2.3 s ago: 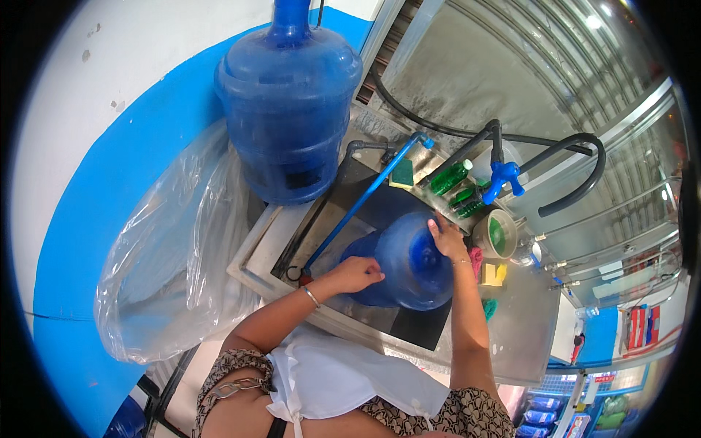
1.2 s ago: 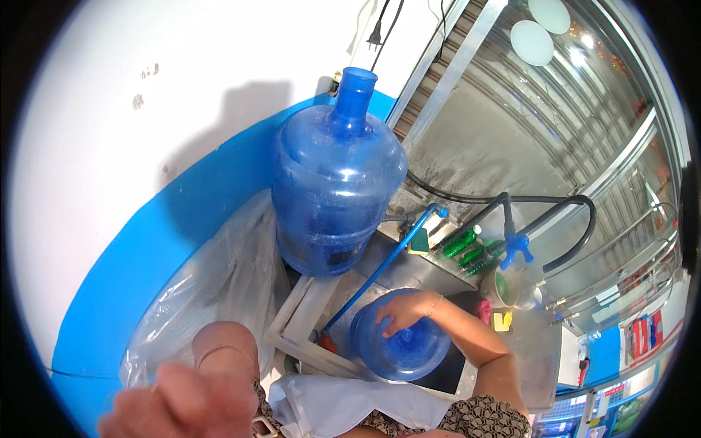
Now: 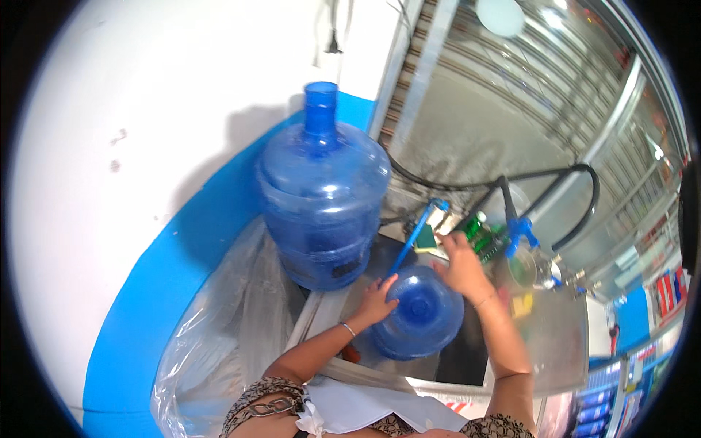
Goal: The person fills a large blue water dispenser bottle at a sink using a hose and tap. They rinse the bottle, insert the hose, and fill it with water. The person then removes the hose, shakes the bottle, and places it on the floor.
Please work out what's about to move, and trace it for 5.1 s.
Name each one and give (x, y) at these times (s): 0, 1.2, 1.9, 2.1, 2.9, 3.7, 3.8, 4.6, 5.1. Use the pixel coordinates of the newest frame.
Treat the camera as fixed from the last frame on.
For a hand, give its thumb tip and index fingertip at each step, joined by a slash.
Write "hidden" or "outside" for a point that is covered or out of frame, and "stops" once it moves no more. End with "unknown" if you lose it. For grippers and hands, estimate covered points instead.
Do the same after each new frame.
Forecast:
large blue water bottle: (414, 313) (442, 335) (530, 348) (529, 341) (530, 327) (530, 313) (530, 313) (532, 314) (511, 318)
left hand: (396, 302)/(394, 276) (441, 317)/(435, 288) (561, 326)/(580, 316) (464, 297)/(464, 302) unknown
right hand: (432, 265)/(438, 230) (483, 328)/(491, 318) (587, 348)/(582, 339) (585, 351)/(579, 340) (612, 298)/(609, 283) (601, 269)/(594, 254) (604, 266)/(596, 252) (604, 271)/(596, 259) (583, 301)/(583, 282)

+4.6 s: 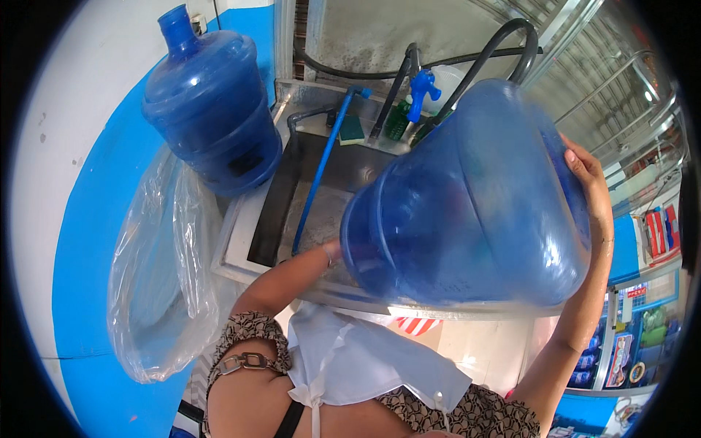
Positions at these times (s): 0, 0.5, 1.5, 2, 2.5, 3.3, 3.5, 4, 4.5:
large blue water bottle: (469, 203) (452, 208) (422, 218) (502, 230) (524, 214) (536, 206) (533, 204) (532, 207) (522, 202)
right hand: (566, 151)/(555, 139) (546, 196)/(546, 173) (484, 218)/(481, 205) (498, 206)/(495, 191) (506, 173)/(505, 154) (516, 175)/(514, 156) (516, 174)/(515, 157) (523, 182)/(524, 166) (548, 223)/(533, 211)

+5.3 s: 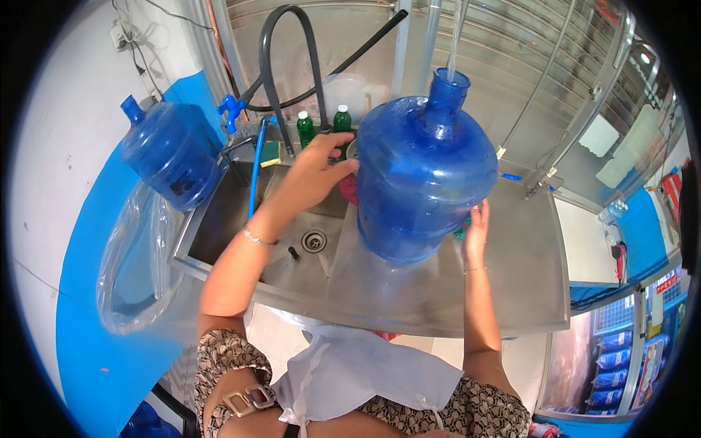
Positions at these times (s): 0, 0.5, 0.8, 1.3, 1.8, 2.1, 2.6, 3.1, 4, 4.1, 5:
large blue water bottle: (419, 178) (413, 180) (413, 180) (413, 180) (413, 180) (422, 179) (424, 180) (428, 180) (425, 181) (426, 178) (330, 233)
left hand: (354, 164)/(351, 137) outside outside outside (329, 250)/(341, 241) (369, 192)/(384, 171) (433, 135)/(422, 103) (429, 138)/(420, 107) (454, 130)/(428, 95) (466, 125)/(432, 94) (239, 209)/(253, 206)
right hand: (476, 204)/(482, 193) (511, 235)/(516, 218) (498, 232)/(498, 214) (404, 328)/(394, 307) (361, 288)/(357, 269) (398, 266)/(400, 253) (431, 260)/(448, 238) (465, 184)/(468, 176) (464, 171)/(464, 166) (467, 172)/(467, 168) (409, 254)/(406, 248)

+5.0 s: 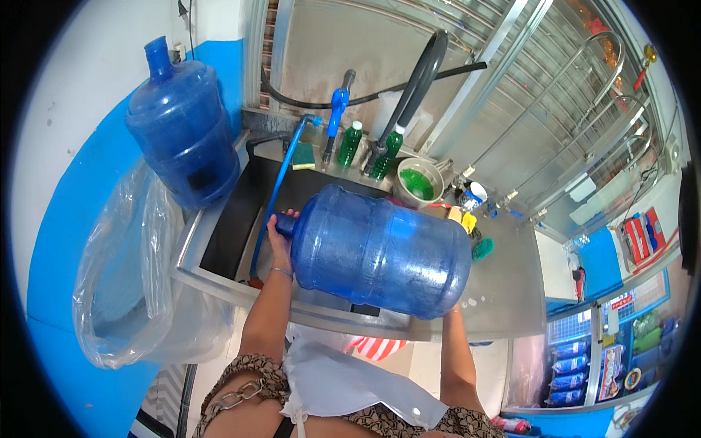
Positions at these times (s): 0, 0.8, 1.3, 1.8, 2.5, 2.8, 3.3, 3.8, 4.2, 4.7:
large blue water bottle: (378, 252) (464, 274) (439, 270) (460, 216) (428, 236) (440, 220) (421, 238) (424, 235) (425, 225) (426, 222)
left hand: (272, 216)/(288, 214) (394, 272)/(398, 280) (360, 253)/(372, 255) (337, 215)/(348, 214) (325, 234)/(329, 220) (316, 227)/(322, 206) (332, 234)/(338, 228) (334, 233)/(340, 223) (323, 230)/(336, 224) (328, 236)/(343, 239)
right hand: (442, 273)/(434, 267) (549, 294)/(542, 287) (538, 262)/(537, 237) (576, 222)/(572, 206) (533, 202)/(527, 189) (533, 201)/(527, 190) (514, 203)/(510, 191) (528, 198)/(525, 187) (530, 188)/(523, 178) (517, 183)/(515, 170)

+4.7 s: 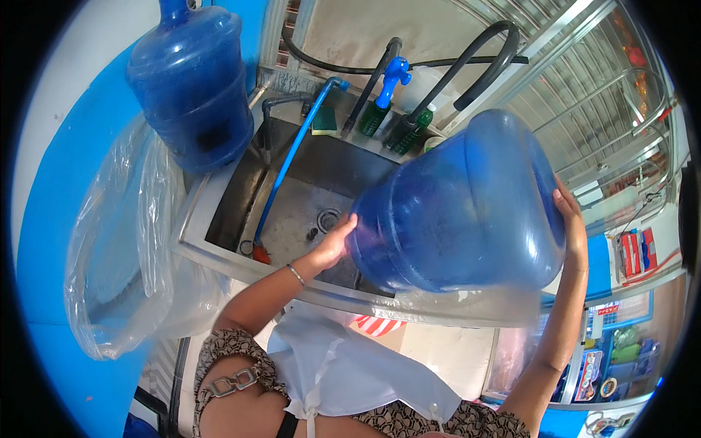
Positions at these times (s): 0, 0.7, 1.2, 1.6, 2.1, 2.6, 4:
large blue water bottle: (460, 210) (461, 227) (468, 214) (525, 224) (529, 217) stops
left hand: (353, 212)/(366, 216) (362, 216)/(352, 204) (496, 276)/(531, 225) (502, 267)/(528, 226) (513, 255)/(535, 219) (513, 250)/(535, 215) (458, 248)/(435, 207)
right hand: (554, 189)/(550, 174) (538, 231)/(534, 214) (478, 233)/(455, 228) (484, 192)/(486, 179) (514, 177)/(504, 163) (523, 175)/(512, 158) (551, 210)/(549, 187)

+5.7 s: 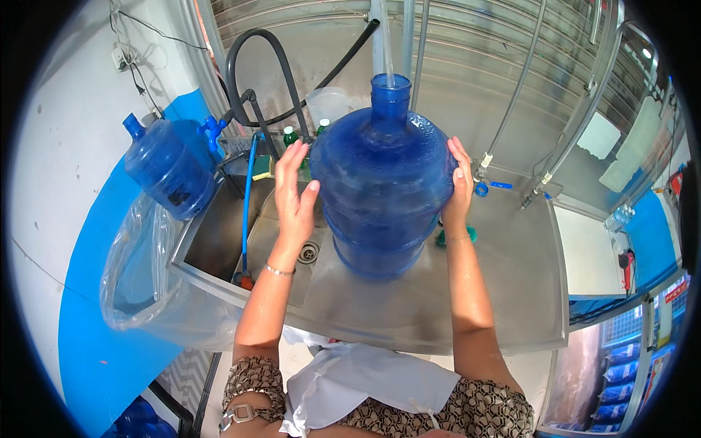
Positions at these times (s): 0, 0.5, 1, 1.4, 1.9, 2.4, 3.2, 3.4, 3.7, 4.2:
left hand: (317, 188)/(304, 153) (315, 176)/(323, 140) unknown
right hand: (461, 167)/(449, 141) (466, 164)/(450, 137) (467, 166)/(450, 139) (464, 164)/(452, 138) (464, 176)/(468, 150) (456, 183)/(464, 155) (464, 179)/(470, 153) (466, 182)/(472, 155) (464, 181)/(469, 157) (460, 173)/(457, 152)

